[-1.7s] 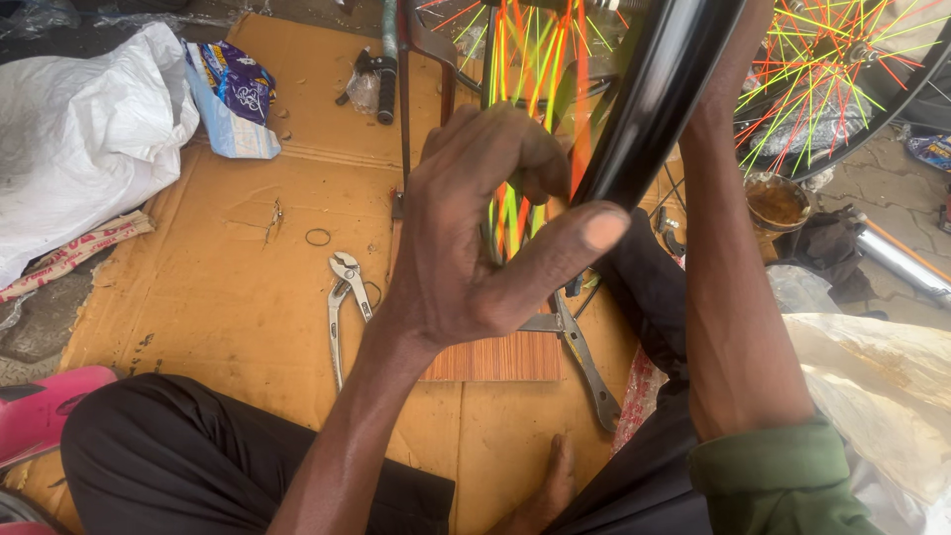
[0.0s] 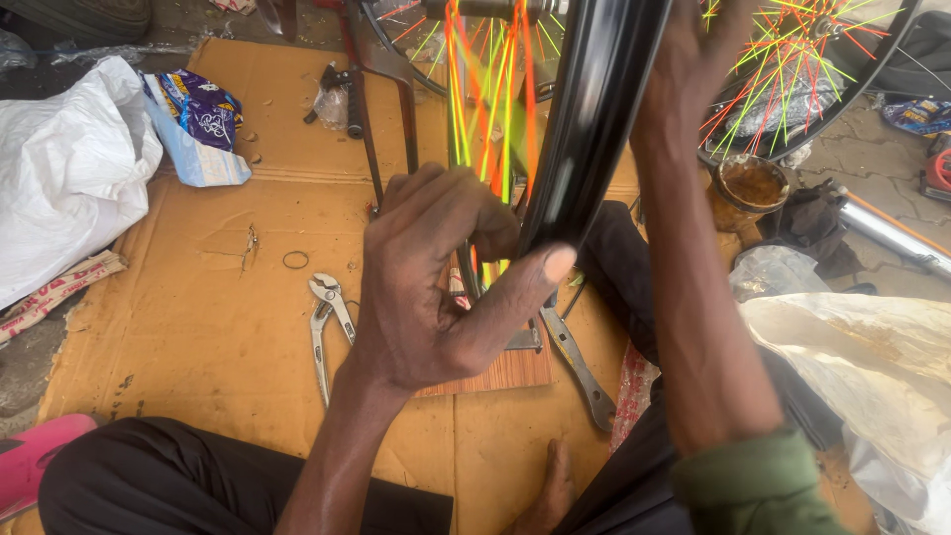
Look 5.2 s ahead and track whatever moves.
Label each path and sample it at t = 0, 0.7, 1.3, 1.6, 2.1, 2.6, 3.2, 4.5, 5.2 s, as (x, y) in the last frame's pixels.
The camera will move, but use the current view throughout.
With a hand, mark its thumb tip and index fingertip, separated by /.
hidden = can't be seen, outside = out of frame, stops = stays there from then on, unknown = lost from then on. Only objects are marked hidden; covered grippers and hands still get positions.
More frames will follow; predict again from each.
black bicycle wheel with neon spokes: (557, 119) (541, 121) (544, 116) (557, 122) (562, 166) (530, 157) (530, 157) (520, 148) (521, 151)
round silver spoke wrench: hidden (599, 257) (580, 266) (579, 266) (577, 284) (562, 294) (557, 296) (542, 299) (530, 305)
left hand: (559, 265)/(495, 273) (542, 275)/(486, 281) (541, 267)/(492, 265) (554, 217)/(486, 130) (493, 236)/(508, 221) (417, 270)/(414, 278) (348, 257)/(393, 339) (431, 257)/(508, 229) (478, 310)/(468, 263)

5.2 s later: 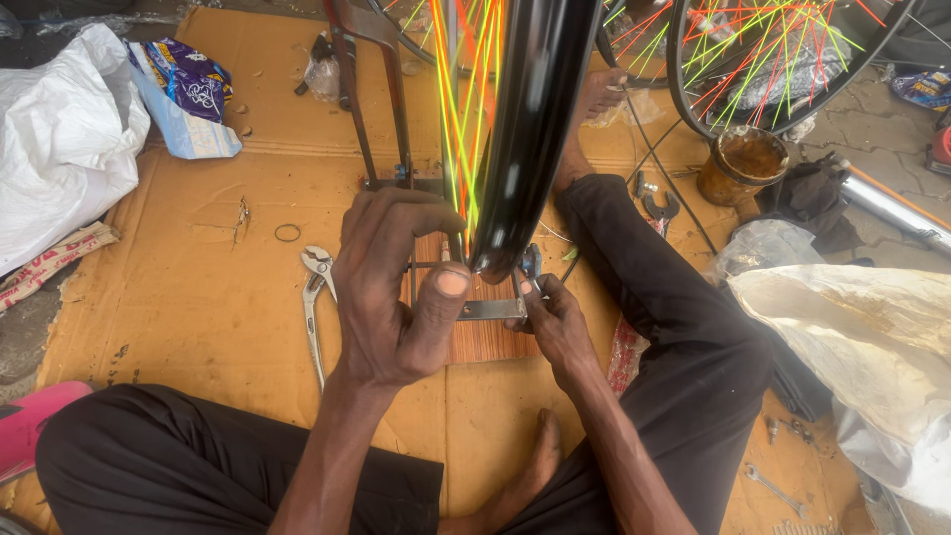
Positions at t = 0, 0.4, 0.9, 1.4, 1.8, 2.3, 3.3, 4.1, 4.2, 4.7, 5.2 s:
black bicycle wheel with neon spokes: (513, 119) (511, 117) (511, 111) (506, 122) (504, 115) (498, 103) (468, 114) (504, 88) (511, 86) (550, 49) (560, 44)
round silver spoke wrench: (525, 281) (530, 283) (529, 287) (525, 289) (519, 286) (523, 286) (563, 244) (539, 203) hidden hidden hidden
left hand: (460, 273)/(454, 230) (479, 259)/(455, 186) (470, 240)/(496, 188) (474, 295)/(452, 243) (480, 273)/(468, 273) (483, 260)/(462, 228) (459, 288)/(451, 259) (484, 262)/(471, 223) (502, 237)/(479, 193) (548, 69)/outside (550, 79)/outside
right hand: (526, 284)/(515, 292) (525, 284)/(513, 295) (520, 295)/(510, 289) (516, 293)/(505, 290) (514, 302)/(506, 294) (520, 289)/(508, 293) (543, 264)/(570, 227) (515, 235)/(535, 167) (521, 199)/(540, 135) (529, 30)/(530, 22) (532, 29)/outside

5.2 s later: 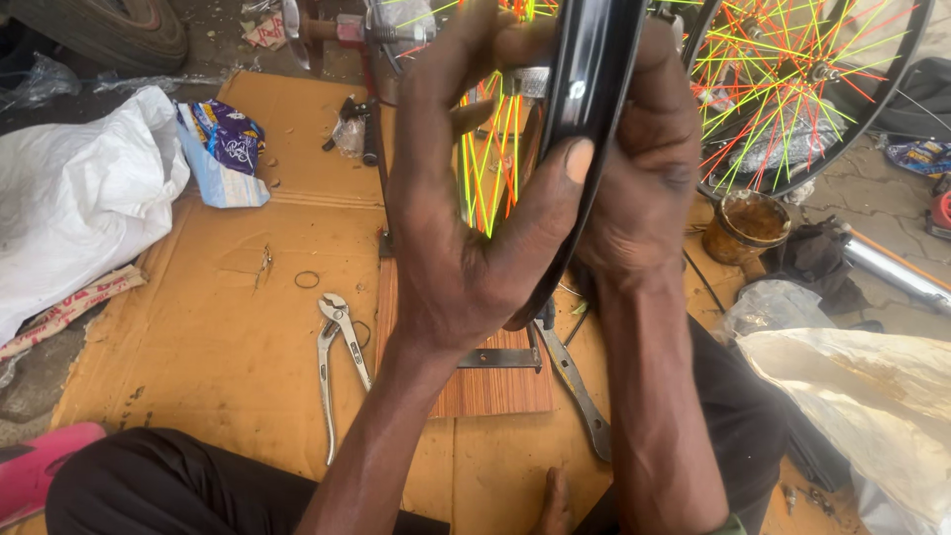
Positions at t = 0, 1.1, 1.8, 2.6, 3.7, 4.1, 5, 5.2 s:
black bicycle wheel with neon spokes: (572, 119) (557, 144) (555, 155) (547, 147) (562, 149) (562, 152) (558, 157) (566, 156)
round silver spoke wrench: hidden hidden (530, 100) (535, 68) (549, 19) (553, 51) (545, 48) (574, 60)
left hand: (568, 163)/(475, 46) (513, 70)/(575, 76) (493, 75)/(563, 75) (528, 284)/(516, 246) (523, 110)/(525, 35) outside/(595, 28) (498, 14)/(513, 95) outside/(555, 50)
right hand: (551, 117)/(591, 67) (515, 132)/(577, 45) (492, 129)/(554, 48) (534, 114)/(582, 70) (547, 54)/(594, 31) (545, 89)/(610, 14) (545, 74)/(607, 16) (574, 61)/(609, 46)

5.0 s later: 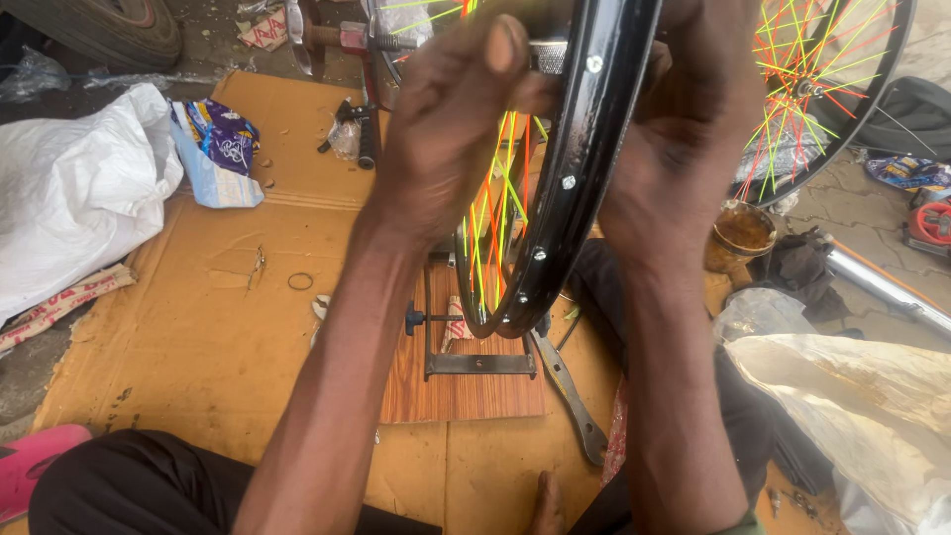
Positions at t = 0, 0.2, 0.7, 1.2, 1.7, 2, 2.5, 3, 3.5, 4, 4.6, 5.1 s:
black bicycle wheel with neon spokes: (557, 163) (565, 163) (561, 147) (563, 108) (568, 166) (559, 160) (556, 161) (561, 158) (575, 131) (569, 142) (562, 161) (564, 155)
round silver spoke wrench: (547, 58) (575, 71) (649, 104) (540, 69) (565, 33) (542, 79) (543, 64) (550, 63) (557, 62) (563, 61) (554, 62) (550, 64)
left hand: (502, 24)/(513, 102) (532, 2)/(554, 60) (561, 226)/(538, 137) (594, 82)/(555, 21) (530, 47)/(586, 83) (471, 40)/(570, 61) (479, 35)/(577, 62) (505, 49)/(505, 48) (622, 199)/(545, 41) (623, 173)/(542, 14) (508, 3)/(593, 12) (499, 14)/(602, 35)
right hand: (547, 83)/(608, 29) (574, 71)/(609, 58) (595, 145)/(638, 87) (586, 70)/(604, 16) (564, 132)/(592, 40) (496, 117)/(597, 64) (515, 97)/(607, 52) (574, 96)/(608, 85) (583, 121)/(576, 96) (551, 54)/(592, 37) (538, 78)/(630, 22) (533, 87)/(605, 24)

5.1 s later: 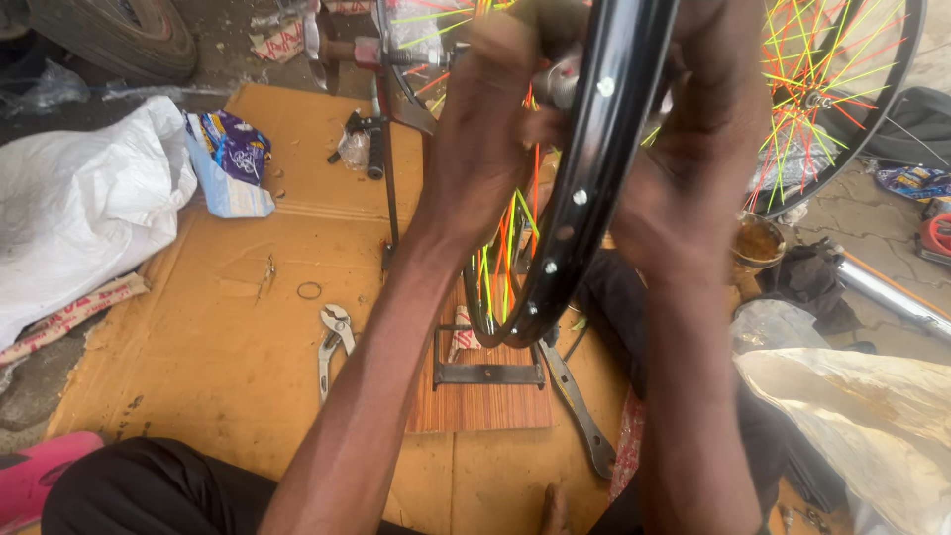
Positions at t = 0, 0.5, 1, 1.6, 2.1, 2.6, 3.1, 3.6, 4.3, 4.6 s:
black bicycle wheel with neon spokes: (572, 171) (567, 156) (571, 143) (577, 133) (568, 155) (566, 157) (565, 145) (585, 96) (573, 165) (564, 165)
round silver spoke wrench: (559, 83) hidden hidden (555, 94) (552, 100) (549, 106) (543, 61) (545, 68) (547, 77) (548, 81)
left hand: (509, 36)/(610, 54) (568, 2)/(604, 86) (604, 267)/(535, 141) (593, 191)/(522, 75) (523, 39)/(604, 81) (526, 46)/(588, 51) (566, 267)/(546, 194) (598, 100)/outside (530, 19)/(605, 58) (479, 33)/(573, 43)
right hand: (541, 105)/(613, 44) (545, 120)/(601, 111) (572, 195)/(592, 151) (545, 114)/(602, 54) (561, 131)/(604, 65) (543, 144)/(568, 49) (548, 87)/(599, 38) (573, 100)/(581, 59) (562, 116)/(599, 46) (521, 86)/(622, 78)

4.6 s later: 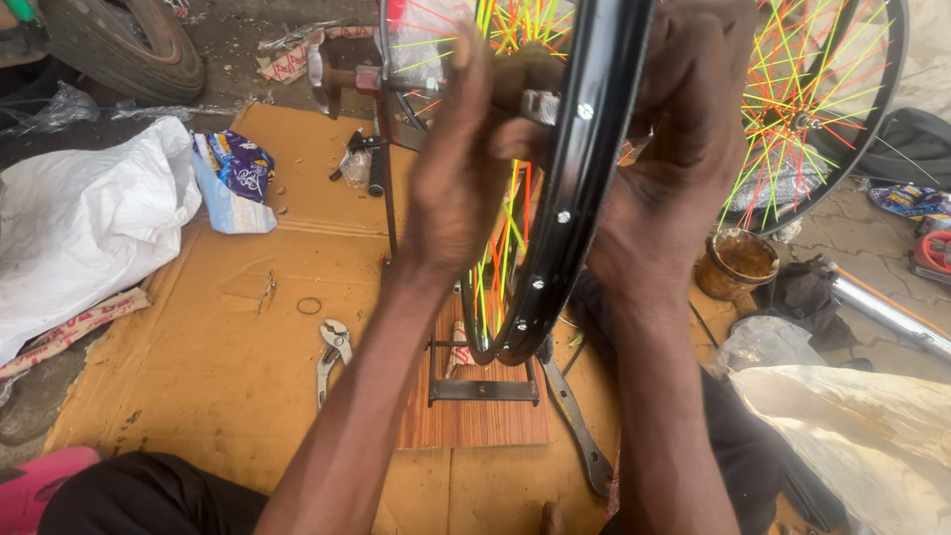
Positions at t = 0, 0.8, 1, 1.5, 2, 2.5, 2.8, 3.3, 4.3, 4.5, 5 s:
black bicycle wheel with neon spokes: (557, 186) (558, 184) (560, 180) (560, 157) (569, 150) (561, 180) (557, 181) (556, 155) (568, 115) (567, 112) (563, 178)
round silver spoke wrench: (541, 107) (551, 100) (572, 123) (620, 175) (548, 135) (543, 136) (540, 136) (650, 84) (546, 125) (549, 117) hidden
left hand: (475, 63)/(565, 71) (509, 78)/(570, 89) (522, 64)/(556, 109) (600, 271)/(534, 140) (627, 206)/(549, 65) (527, 89)/(590, 137) (440, 155)/(507, 133) (559, 239)/(539, 190) (593, 124)/(559, 50) (592, 123)/(566, 53) (542, 75)/(593, 126)
right hand: (515, 112)/(611, 105) (545, 123)/(605, 106) (570, 116)/(607, 98) (601, 207)/(613, 148) (597, 156)/(593, 115) (560, 192)/(580, 85) (506, 158)/(602, 136) (620, 127)/(638, 80) (584, 98)/(579, 77) (552, 141)/(610, 73) (552, 170)/(577, 85)

